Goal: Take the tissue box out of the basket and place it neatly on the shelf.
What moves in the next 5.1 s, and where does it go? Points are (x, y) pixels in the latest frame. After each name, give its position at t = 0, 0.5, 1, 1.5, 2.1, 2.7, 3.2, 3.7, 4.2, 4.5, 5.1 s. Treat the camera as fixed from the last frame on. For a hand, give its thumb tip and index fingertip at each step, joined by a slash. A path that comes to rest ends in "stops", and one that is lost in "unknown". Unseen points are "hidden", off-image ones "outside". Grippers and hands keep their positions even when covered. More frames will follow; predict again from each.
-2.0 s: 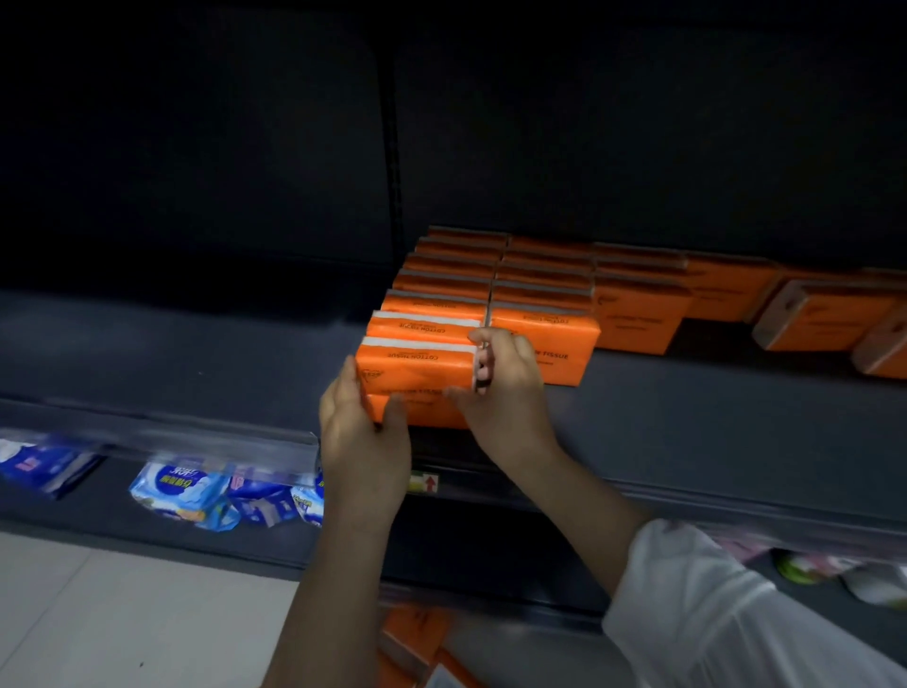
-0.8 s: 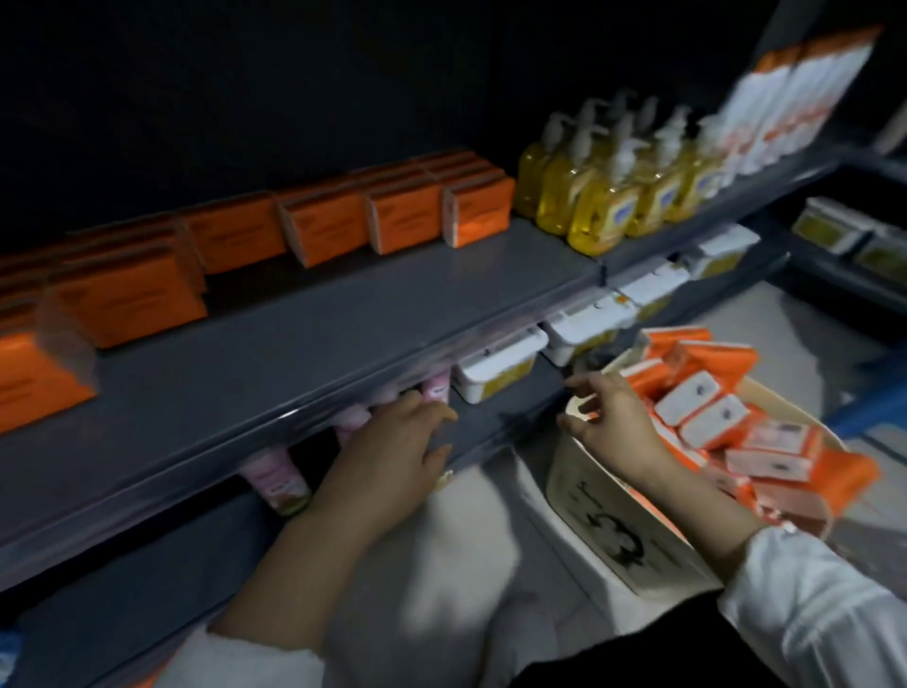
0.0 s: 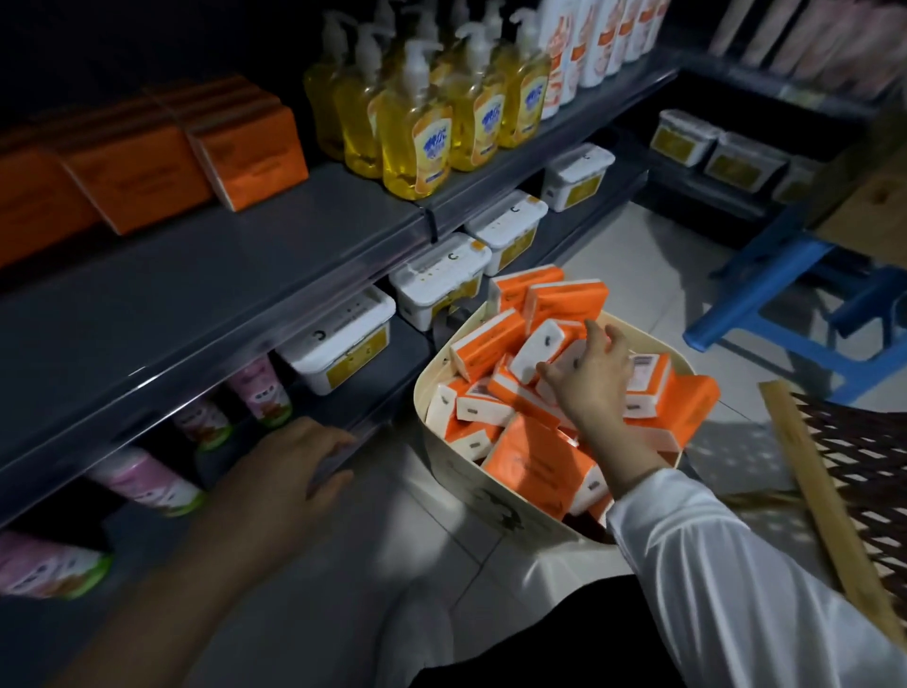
orange tissue pack: (567, 366) (594, 381) (417, 365) (354, 392) (283, 405) (99, 434) outside hidden hidden hidden hidden
orange tissue pack: (544, 349) (544, 349) (544, 349) (544, 349) (537, 355) (275, 373) outside outside hidden outside outside
left hand: (355, 469)/(361, 434) (403, 448)/(413, 415) (390, 371)/(414, 369) (356, 397)/(332, 372) (283, 413)/(266, 381) (112, 428)/(84, 364) outside unknown
right hand: (542, 360)/(590, 320) (607, 344)/(618, 343) (433, 398)/(457, 354) (518, 371)/(523, 306) (549, 362)/(556, 333) (275, 332)/(262, 348) outside outside unknown

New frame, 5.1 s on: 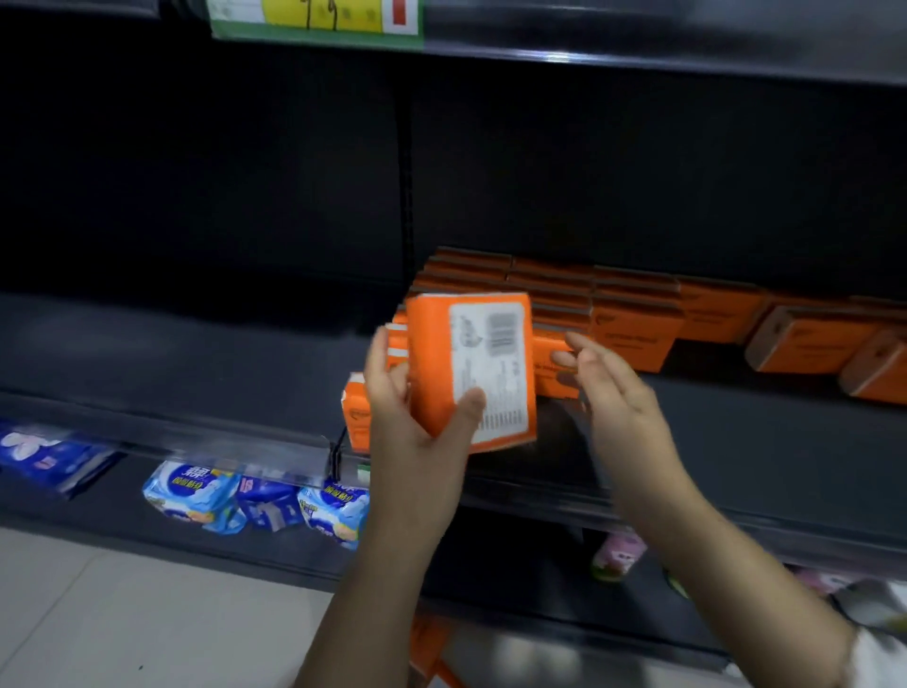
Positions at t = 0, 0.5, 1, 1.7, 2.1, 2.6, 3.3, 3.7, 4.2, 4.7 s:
orange tissue pack: (472, 370) (621, 451) (624, 428) (537, 379) (528, 379) (571, 383) stops
left hand: (481, 391)/(397, 316) (585, 506)/(622, 428) (570, 419)/(572, 400) (464, 433)/(453, 392) (465, 426)/(451, 390) (768, 636)/(761, 604) outside outside outside outside
right hand: (569, 343)/(557, 325) (642, 432)/(617, 421) (641, 450)/(648, 386) (566, 391)/(562, 330) (555, 397)/(544, 342) (821, 637)/(810, 567) outside outside outside outside

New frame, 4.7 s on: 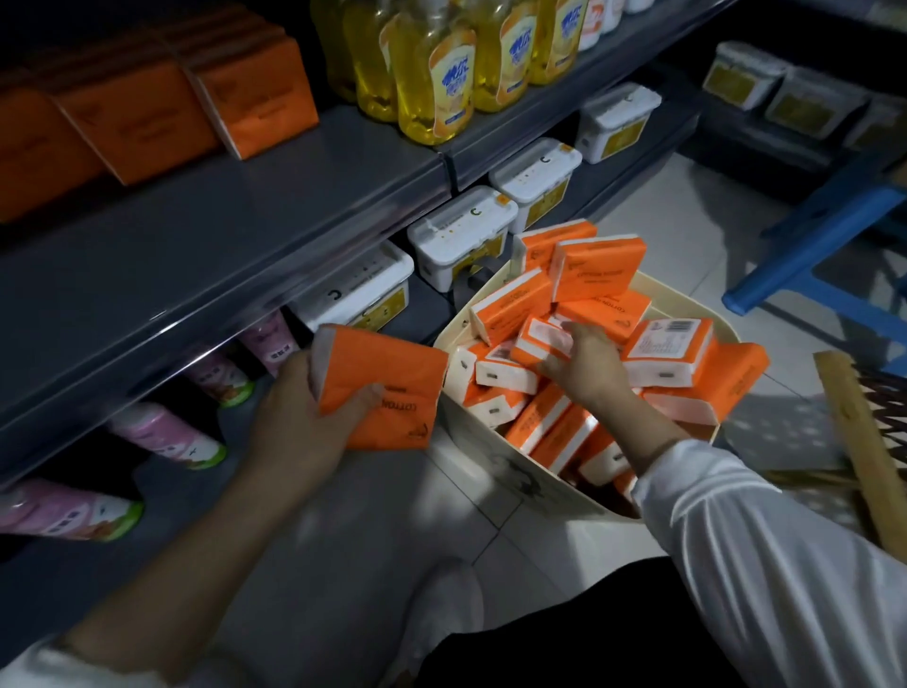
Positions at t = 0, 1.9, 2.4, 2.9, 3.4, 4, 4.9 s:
orange tissue pack: (378, 389) hidden hidden hidden hidden hidden outside
orange tissue pack: (546, 343) outside outside outside outside outside outside
right hand: (538, 360)/(562, 326) outside outside outside outside outside outside

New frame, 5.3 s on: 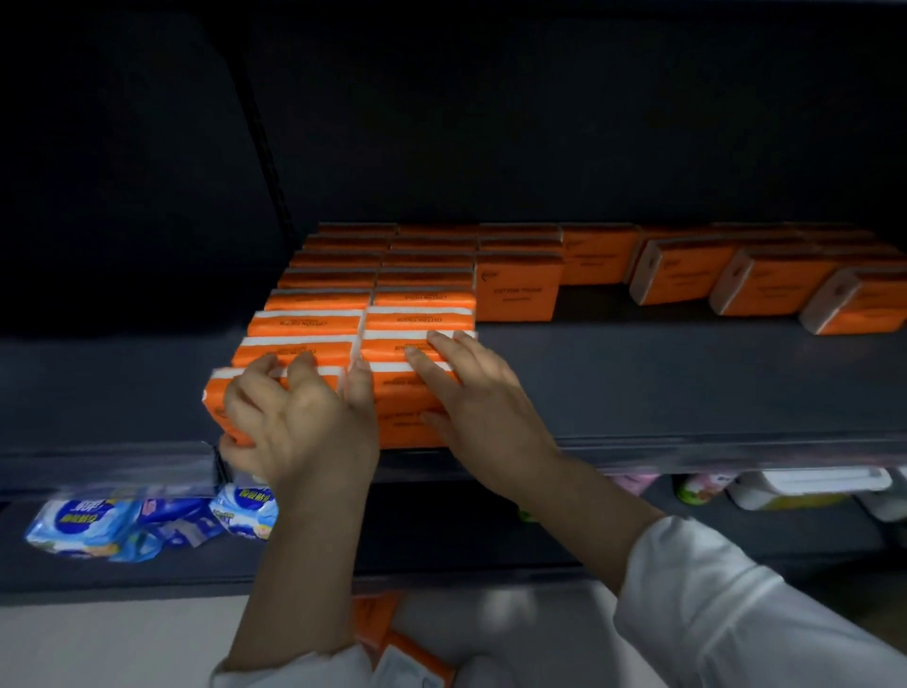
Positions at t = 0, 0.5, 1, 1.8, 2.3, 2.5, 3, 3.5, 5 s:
orange tissue pack: hidden outside outside outside outside outside outside outside (397, 290)
orange tissue pack: hidden outside outside outside outside outside outside outside (540, 333)
left hand: (357, 360)/(309, 360) (694, 469)/(674, 439) outside outside outside outside outside outside/(879, 518) (377, 293)/(327, 292)
right hand: (433, 419)/(414, 351) (671, 523)/(667, 466) outside outside outside outside outside outside (546, 334)/(514, 281)

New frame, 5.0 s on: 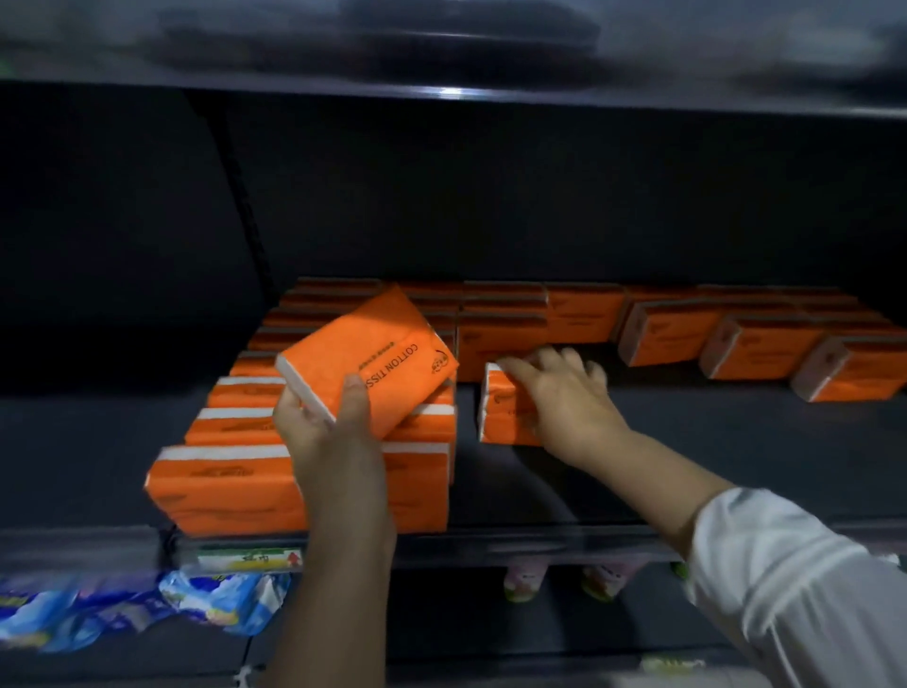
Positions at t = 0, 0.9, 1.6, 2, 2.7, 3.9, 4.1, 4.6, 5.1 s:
orange tissue pack: (370, 363) (409, 355) (567, 382) (540, 410) (502, 390) hidden hidden hidden hidden
orange tissue pack: (524, 404) (509, 373) (507, 357) (506, 348) stops
left hand: (346, 371)/(294, 365) (388, 355)/(355, 332) (553, 395)/(510, 345) (468, 472)/(440, 367) (420, 486)/(426, 375) outside outside outside outside
right hand: (531, 404)/(498, 348) (513, 354)/(527, 304) (600, 420)/(558, 387) (541, 401)/(529, 348) (529, 402)/(500, 351) outside outside outside outside

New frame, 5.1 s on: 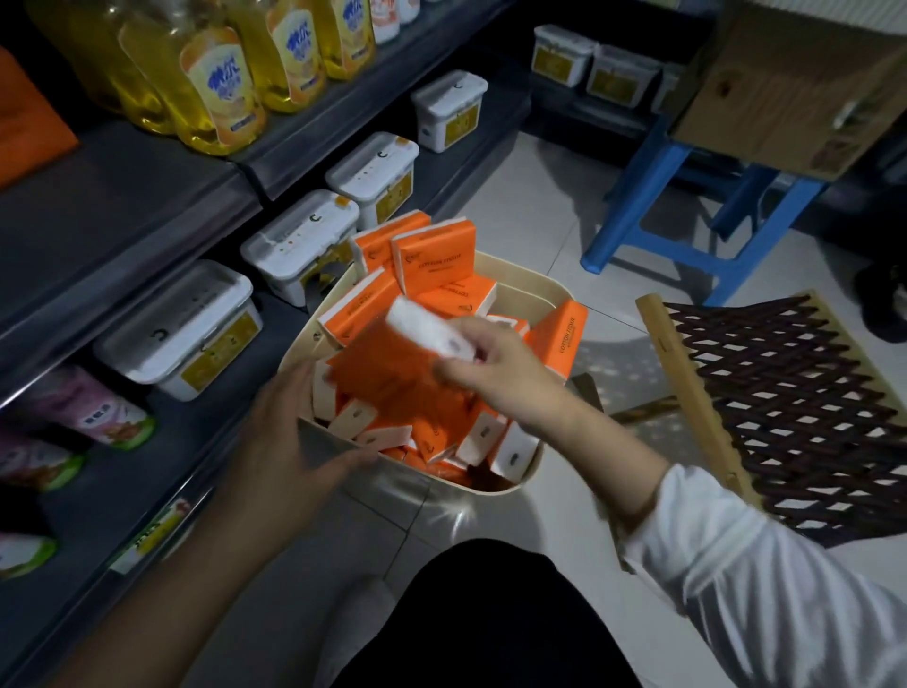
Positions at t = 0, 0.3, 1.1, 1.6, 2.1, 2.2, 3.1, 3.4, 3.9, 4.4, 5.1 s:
orange tissue pack: (401, 362) (355, 432) (166, 426) outside hidden hidden hidden hidden hidden hidden outside
orange tissue pack: (557, 340) (557, 340) (307, 339) outside hidden hidden hidden hidden hidden hidden hidden
left hand: (377, 452)/(324, 351) (362, 437)/(341, 415) (184, 401)/(188, 424) outside outside outside unknown
right hand: (432, 366)/(424, 341) (477, 323)/(502, 311) (342, 368)/(325, 349) outside outside outside outside unknown

